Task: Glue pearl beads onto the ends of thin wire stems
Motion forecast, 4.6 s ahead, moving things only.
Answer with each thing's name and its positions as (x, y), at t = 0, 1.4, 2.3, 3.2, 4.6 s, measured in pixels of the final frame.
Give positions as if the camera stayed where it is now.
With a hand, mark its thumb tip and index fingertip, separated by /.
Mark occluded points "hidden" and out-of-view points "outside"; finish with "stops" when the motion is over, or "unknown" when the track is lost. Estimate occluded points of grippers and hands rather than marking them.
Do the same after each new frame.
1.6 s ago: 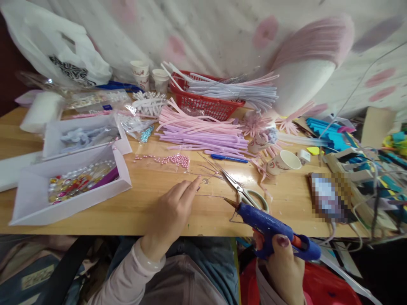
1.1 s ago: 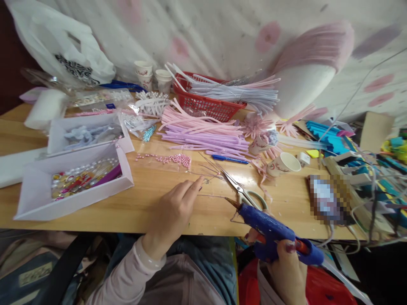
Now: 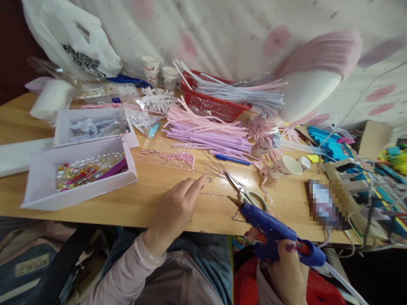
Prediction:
blue hot glue gun: (272, 229) (272, 229) (270, 231) (278, 232) (346, 184)
thin wire stem with pink pearl tip: (212, 194) (212, 194) (209, 195) (213, 198) (219, 185)
left hand: (193, 189)/(205, 177) (193, 189)/(206, 177) (191, 188)/(204, 177) (193, 192)/(207, 180) (227, 187)/(225, 188)
right hand: (270, 237)/(267, 235) (275, 233)/(275, 235) (272, 234)/(264, 232) (278, 234)/(260, 231) (280, 215)/(281, 221)

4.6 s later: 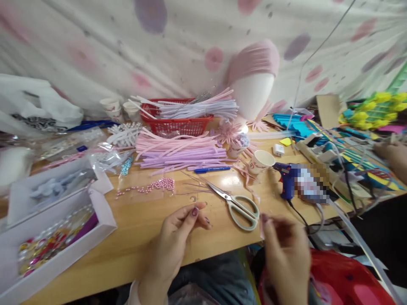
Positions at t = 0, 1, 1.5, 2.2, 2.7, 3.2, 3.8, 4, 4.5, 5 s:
thin wire stem with pink pearl tip: (196, 206) (206, 200) (209, 201) (214, 202) (214, 201) (209, 208) (212, 208) (212, 208) (211, 211) (209, 214)
pink pearl bead: hidden hidden hidden (133, 186) (165, 198) (161, 193) (154, 195) (157, 196) (155, 200) (160, 202)
left hand: (201, 207)/(204, 205) (214, 210)/(217, 206) (119, 183)/(127, 191) (122, 189)/(132, 193) (166, 198)/(163, 213) (163, 193)/(161, 203) (156, 191)/(156, 199) (159, 193)/(155, 199) (155, 197)/(155, 204) (158, 201)/(158, 205)
right hand: (264, 214)/(269, 218) (203, 223)/(196, 219) unknown

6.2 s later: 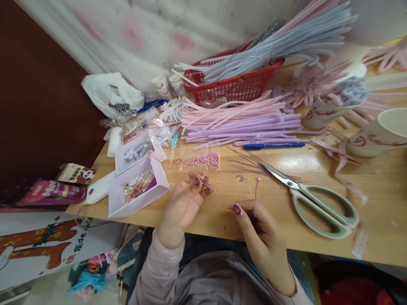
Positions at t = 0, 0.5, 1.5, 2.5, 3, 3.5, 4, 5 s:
thin wire stem with pink pearl tip: (255, 202) (255, 202) (258, 199) (235, 192) (230, 190) (120, 154) (150, 170) hidden
pink pearl bead: (202, 180) (203, 180) (202, 178) (232, 187) (222, 181) hidden hidden hidden
left hand: (201, 180)/(198, 180) (202, 182)/(199, 180) (202, 179)/(200, 177) (233, 191)/(241, 186) (232, 196)/(240, 195) (114, 162)/(120, 158) (146, 174)/(153, 172) (238, 187)/(244, 179)

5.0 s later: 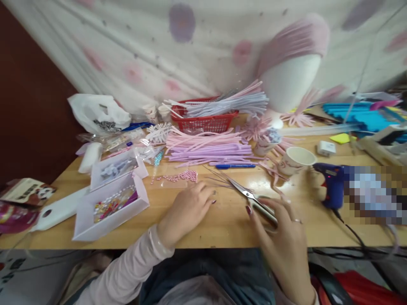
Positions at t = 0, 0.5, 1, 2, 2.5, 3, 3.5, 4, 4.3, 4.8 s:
blue hot glue gun: (333, 181) (333, 181) (333, 181) (333, 181) (333, 181) (333, 181) (333, 181) (346, 182) (355, 178) (317, 240)
thin bare wire stem: hidden hidden (219, 196) (228, 207) (227, 200) (218, 205) (226, 183) (214, 178) (199, 186) (209, 192)
scissors with pale green handles: (251, 197) (259, 197) (261, 187) (268, 192) stops
left hand: (212, 197)/(216, 191) (213, 186)/(214, 188) (209, 190)/(213, 193) (228, 208)/(231, 211) (227, 186)/(236, 190) (222, 182)/(225, 183) (227, 186)/(228, 187) (210, 190)/(210, 188) (209, 194)/(205, 186) (203, 195)/(208, 206)
right hand: (248, 210)/(252, 205) (261, 207)/(270, 197) (251, 201)/(252, 195) (295, 204)/(296, 208) (232, 213)/(228, 214) (217, 222)/(219, 233) (218, 221)/(220, 234) (327, 191)/(345, 193) (335, 176)/(338, 182) (302, 239)/(301, 251)

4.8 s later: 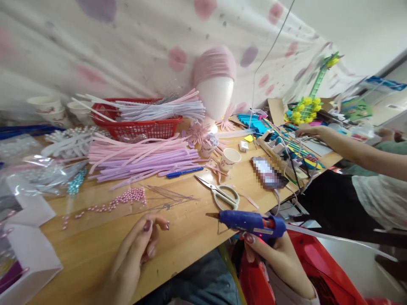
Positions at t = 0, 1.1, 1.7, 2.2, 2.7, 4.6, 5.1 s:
blue hot glue gun: (251, 224) (228, 233) (227, 231) (230, 230) (225, 235) (226, 236) hidden
thin bare wire stem: (160, 212) (173, 223) stops
left hand: (153, 220)/(162, 228) (154, 230)/(167, 217) (156, 231)/(168, 216) (157, 230)/(167, 217) (157, 230)/(166, 219) stops
right hand: (244, 229)/(244, 237) (230, 229)/(218, 232) (228, 230)/(221, 234) (234, 225)/(235, 246) (232, 235)/(227, 253) (231, 232)/(229, 260) unknown

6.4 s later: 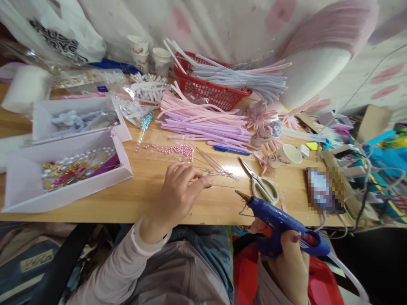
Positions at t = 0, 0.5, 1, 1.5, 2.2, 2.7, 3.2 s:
blue hot glue gun: (280, 222) (278, 219) (275, 218) (337, 193) (336, 174) stops
thin bare wire stem: (223, 186) (222, 186) (220, 187) (215, 183) (216, 175) (224, 186) (237, 176)
left hand: (205, 183)/(215, 179) (205, 183)/(214, 181) (204, 185)/(215, 181) (199, 185)/(214, 181) (210, 176)/(217, 181) (229, 183)/(240, 196) (170, 162)/(178, 160)
right hand: (276, 224)/(262, 231) (273, 223)/(263, 233) (269, 220)/(259, 224) (331, 184)/(310, 193) (292, 200)/(288, 203) (221, 197)/(209, 195) (230, 187)/(220, 193)

